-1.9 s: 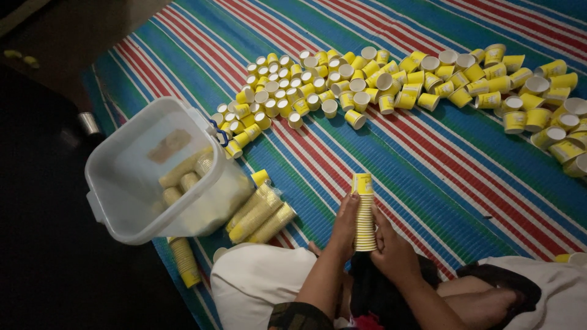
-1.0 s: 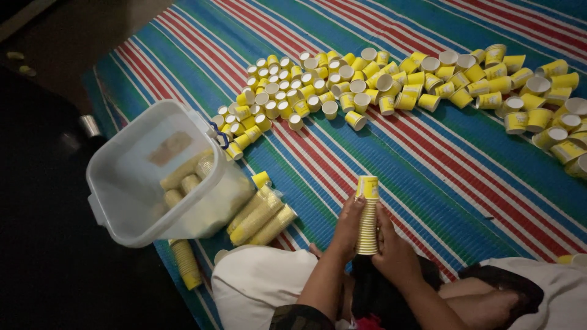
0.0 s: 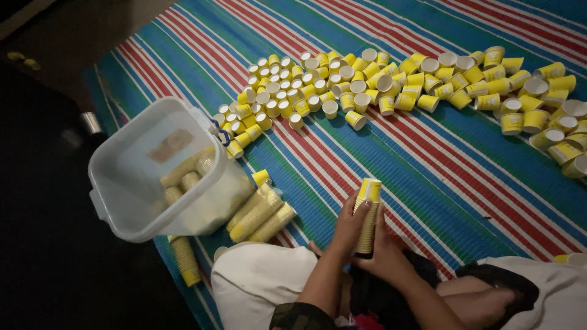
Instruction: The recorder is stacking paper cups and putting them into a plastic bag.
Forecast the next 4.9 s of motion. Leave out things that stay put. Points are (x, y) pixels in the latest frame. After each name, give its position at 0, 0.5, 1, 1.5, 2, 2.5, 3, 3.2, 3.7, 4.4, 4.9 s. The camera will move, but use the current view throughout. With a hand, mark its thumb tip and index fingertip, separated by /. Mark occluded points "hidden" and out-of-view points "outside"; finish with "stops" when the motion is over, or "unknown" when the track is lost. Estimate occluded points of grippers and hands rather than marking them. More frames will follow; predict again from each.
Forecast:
stack of yellow paper cups: (368, 217) (369, 218) (367, 209) (347, 202) (341, 200) (332, 189) (334, 185) (340, 183) (337, 188) (339, 184) (360, 195)
yellow paper cup: (330, 109) (330, 109) (330, 109) (330, 109) (337, 116) (366, 189) (358, 197) hidden hidden hidden hidden
yellow paper cup: (361, 103) (361, 103) (361, 103) (361, 103) (361, 103) (361, 103) (361, 103) (361, 103) (361, 103) (379, 147) (390, 213)
left hand: (366, 201)/(364, 192) (362, 202)/(373, 203) (355, 199)/(369, 198) (332, 190)/(347, 191) (322, 189)/(333, 183) (315, 186)/(328, 181) (317, 183)/(331, 178) (320, 179)/(341, 175) (317, 184)/(339, 178) (322, 182)/(335, 174) (341, 193)/(348, 186)
right hand: (349, 255)/(385, 201) (347, 257)/(388, 198) (358, 231)/(382, 195) (340, 150)/(343, 137) (334, 144)/(336, 127) (372, 219)/(371, 199) (356, 224)/(352, 207) (354, 216)/(355, 214) (370, 163)/(372, 161) (382, 163)/(384, 154) (388, 228)/(398, 210)

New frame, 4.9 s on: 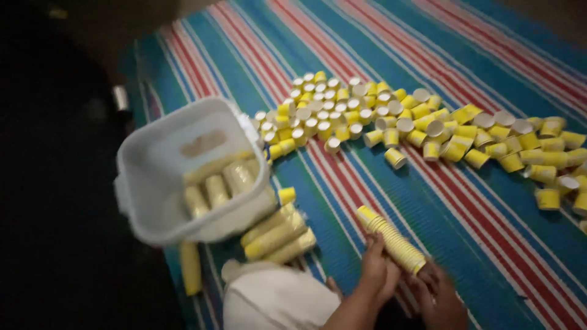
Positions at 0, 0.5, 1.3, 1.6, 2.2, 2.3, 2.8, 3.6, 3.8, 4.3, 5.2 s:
stack of yellow paper cups: (391, 239) (413, 268) (411, 266) (413, 268) (415, 269) (419, 270) (445, 280) (435, 289) (446, 289) (470, 299) (407, 281)
clear plastic bag: hidden hidden outside outside outside (392, 315) (382, 241) (384, 247) (410, 270) (433, 266) (427, 256)
left hand: (373, 234)/(381, 228) (412, 263)/(406, 251) (253, 305)/(238, 299) (263, 303)/(257, 300) (347, 316)/(353, 303) (357, 262)/(356, 253) (345, 236)/(339, 226) (354, 240)/(341, 227) (368, 255)/(356, 250) (391, 269)/(366, 271) (386, 259)/(380, 252)
right hand: (414, 281)/(426, 264) (397, 308)/(429, 253) (404, 276)/(415, 241) (405, 277)/(418, 243) (407, 279)/(421, 244) (411, 281)/(425, 246) (438, 286)/(452, 256) (432, 297)/(440, 263) (444, 293)/(447, 265) (463, 310)/(513, 285) (402, 289)/(413, 257)

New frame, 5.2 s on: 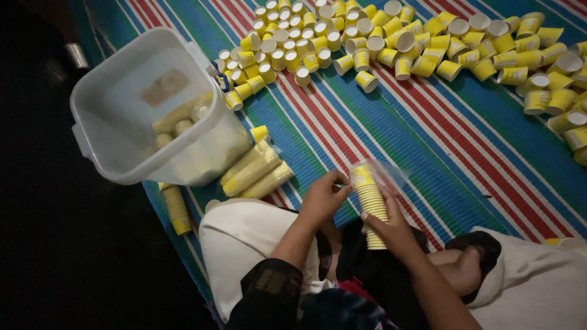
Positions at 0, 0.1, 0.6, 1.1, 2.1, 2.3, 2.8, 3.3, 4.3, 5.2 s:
stack of yellow paper cups: (371, 206) (370, 209) (374, 208) (371, 206) (376, 210) (377, 210) (374, 206) (395, 197) (391, 209) (387, 205)
clear plastic bag: (380, 172) (380, 171) (395, 150) (396, 154) (398, 158) (398, 149) (396, 141) (448, 163) (455, 172) (434, 171)
left hand: (350, 187)/(345, 181) (349, 186)/(344, 180) (355, 206)/(357, 198) (360, 186)/(368, 193) (368, 192)/(377, 196) (369, 196)/(374, 196) (380, 201)/(378, 199) (384, 205)/(382, 192) (386, 207)/(384, 194) (386, 204)/(376, 189)
right hand: (365, 213)/(379, 184) (362, 218)/(373, 187) (367, 218)/(381, 185) (362, 224)/(382, 185) (366, 221)/(399, 182) (368, 222)/(404, 182) (366, 221)/(392, 185) (382, 209)/(405, 195) (406, 206)/(414, 188) (408, 198)/(409, 198)

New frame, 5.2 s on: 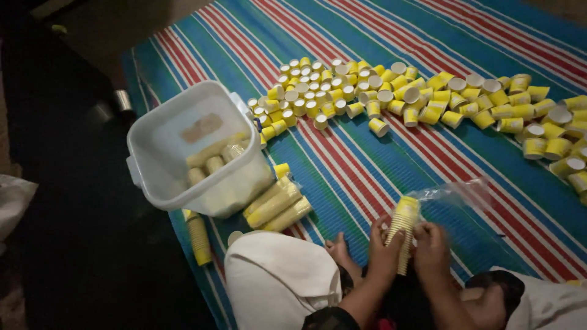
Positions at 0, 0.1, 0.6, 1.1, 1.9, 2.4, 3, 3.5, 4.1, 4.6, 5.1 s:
stack of yellow paper cups: (402, 233) (396, 230) (392, 227) (393, 231) (399, 229) (387, 226) (380, 222) (373, 218) (380, 217) (399, 212) (399, 214)
clear plastic bag: (442, 195) (426, 198) (411, 200) (414, 195) (403, 195) (390, 199) (376, 211) (371, 210) (378, 213) (398, 210) (399, 211)
left hand: (401, 232)/(390, 218) (394, 228)/(385, 212) (383, 225)/(385, 223) (381, 225)/(390, 226) (387, 227)/(388, 227) (366, 225)/(376, 223) (369, 220)/(382, 220) (351, 225)/(365, 221) (379, 219)/(389, 220) (411, 236)/(415, 236) (393, 230)/(395, 235)
right hand: (421, 226)/(422, 227) (410, 231)/(411, 230) (413, 229)/(412, 221) (409, 232)/(407, 227) (398, 232)/(408, 218) (394, 239)/(395, 235) (393, 235)/(400, 218) (396, 236)/(394, 236) (396, 244)/(402, 235) (418, 232)/(422, 226) (400, 238)/(410, 235)

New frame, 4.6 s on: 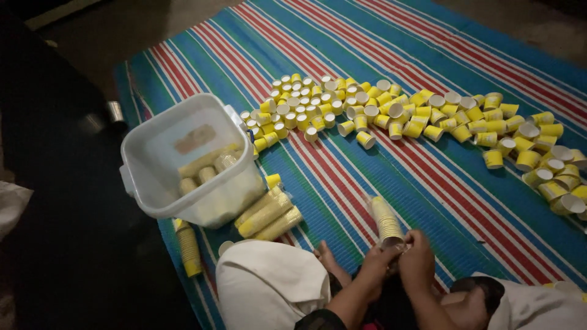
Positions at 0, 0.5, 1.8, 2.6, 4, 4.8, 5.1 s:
stack of yellow paper cups: (386, 223) (386, 224) (387, 232) (398, 249) (409, 242) (349, 191) (275, 195)
clear plastic bag: (385, 221) (386, 222) (387, 232) (398, 249) (409, 242) (351, 191) (275, 195)
left hand: (398, 246)/(401, 246) (381, 241)/(383, 245) (375, 237)/(382, 232) (374, 227)/(381, 224) (402, 256)/(392, 232) (342, 208)/(333, 186) (274, 210)/(265, 193)
right hand: (405, 242)/(408, 237) (387, 248)/(397, 245) (383, 253)/(385, 238) (406, 248)/(414, 242) (404, 246)/(416, 235) (419, 235)/(440, 220) (414, 236)/(429, 224)

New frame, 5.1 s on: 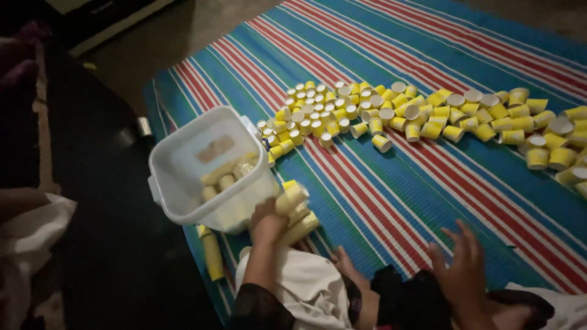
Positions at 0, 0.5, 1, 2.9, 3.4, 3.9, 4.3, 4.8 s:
stack of yellow paper cups: (288, 199) (281, 200) (283, 200) (275, 193) stops
clear plastic bag: (288, 199) (281, 200) (283, 200) (275, 193) stops
yellow paper cup: (453, 134) (453, 134) (453, 134) (453, 134) (453, 134) (453, 134) (446, 127) (418, 155)
left hand: (287, 214)/(278, 197) (271, 213)/(264, 202) (275, 215)/(274, 204) unknown
right hand: (432, 243)/(448, 230) (430, 244)/(450, 229) (429, 249)/(440, 231) (401, 284)/(398, 270) (398, 283)/(392, 265) (425, 166)/(438, 144) (430, 142)/(443, 117) (412, 155)/(427, 147)

